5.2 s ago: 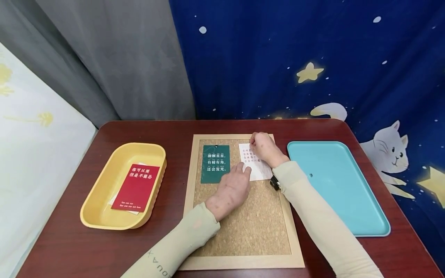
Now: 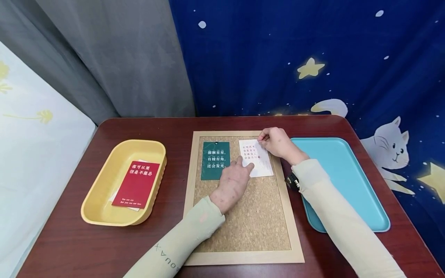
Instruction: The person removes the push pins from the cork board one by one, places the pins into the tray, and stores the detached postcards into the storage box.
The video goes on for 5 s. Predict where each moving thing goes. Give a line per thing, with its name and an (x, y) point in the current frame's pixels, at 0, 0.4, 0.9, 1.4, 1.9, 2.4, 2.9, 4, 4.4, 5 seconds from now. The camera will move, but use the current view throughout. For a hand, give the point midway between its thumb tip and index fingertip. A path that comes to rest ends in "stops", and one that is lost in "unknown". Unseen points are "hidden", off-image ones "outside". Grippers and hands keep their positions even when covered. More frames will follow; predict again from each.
small metal push pin: (261, 139) (265, 142) (278, 147) (289, 152) (298, 158) (300, 161) (300, 162) hidden hidden hidden
right hand: (256, 142) (262, 144) (275, 149) (286, 155) (295, 159) (297, 161) (293, 158) (258, 143) stops

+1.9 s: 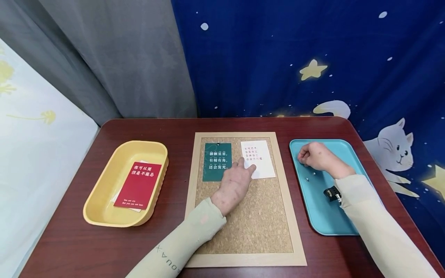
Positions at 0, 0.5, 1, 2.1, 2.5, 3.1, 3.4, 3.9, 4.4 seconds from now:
left hand: (248, 176) (247, 175) (247, 175) (245, 175) (246, 175) (246, 175) (248, 175) (248, 173) (246, 166)
right hand: (298, 160) (299, 163) (295, 159) (260, 144) (259, 144) (262, 143) stops

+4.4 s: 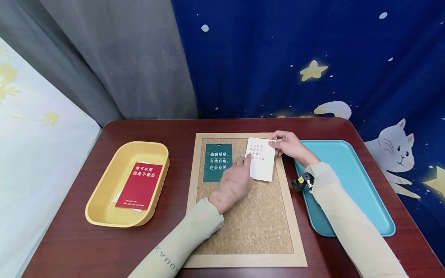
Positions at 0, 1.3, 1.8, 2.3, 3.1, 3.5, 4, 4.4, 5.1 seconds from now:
white postcard with red text: (260, 159) (257, 154) (252, 153) (247, 155) (239, 158) (237, 159) (231, 159) (226, 159) (217, 159)
left hand: (246, 166) (241, 157) (236, 155) (230, 157) (223, 161) (220, 161) (214, 161) (208, 161) (198, 162)
right hand: (264, 141) (264, 139) (262, 139) (257, 141) (250, 143) (247, 144) (242, 143) (238, 143) (232, 143)

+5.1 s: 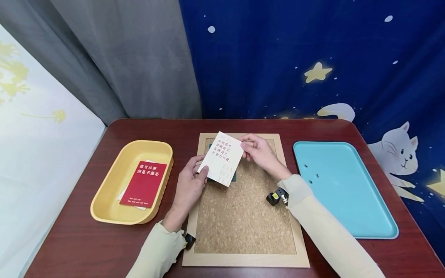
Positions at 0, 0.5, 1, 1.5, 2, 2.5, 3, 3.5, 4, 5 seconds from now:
white postcard with red text: (221, 159) (216, 158) (208, 157) (201, 157) (196, 158) (189, 158) (177, 159) (166, 162) (160, 166) (148, 170)
left hand: (203, 162) (196, 161) (186, 159) (178, 159) (172, 160) (164, 158) (153, 161) (140, 167) (133, 173) (121, 179)
right hand: (236, 143) (230, 143) (224, 143) (217, 143) (212, 144) (207, 144) (196, 145) (186, 146) (179, 149) (167, 153)

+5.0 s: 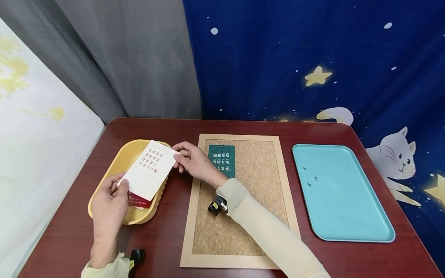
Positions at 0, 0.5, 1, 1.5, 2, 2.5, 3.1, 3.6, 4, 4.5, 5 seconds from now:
white postcard with red text: (148, 170) (141, 170) (138, 172) (138, 173) (140, 176) (140, 177) (139, 180) (141, 181) (140, 183) (141, 184) (142, 189)
left hand: (120, 178) (112, 180) (108, 183) (111, 185) (113, 187) (116, 188) (118, 190) (117, 191) (119, 193) (121, 193) (123, 193)
right hand: (167, 153) (159, 154) (155, 157) (154, 156) (152, 157) (153, 159) (153, 162) (152, 164) stops

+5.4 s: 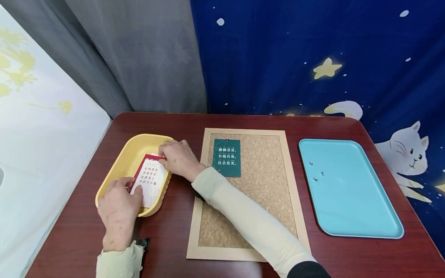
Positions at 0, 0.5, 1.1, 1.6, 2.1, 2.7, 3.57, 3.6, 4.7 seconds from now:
left hand: (129, 185) (128, 182) (134, 172) (158, 167) (189, 169) (200, 173) (209, 174) (209, 174) (212, 175)
right hand: (155, 161) (160, 152) (180, 144) (193, 144) (200, 145) (207, 145) (213, 143) (214, 143) (222, 140)

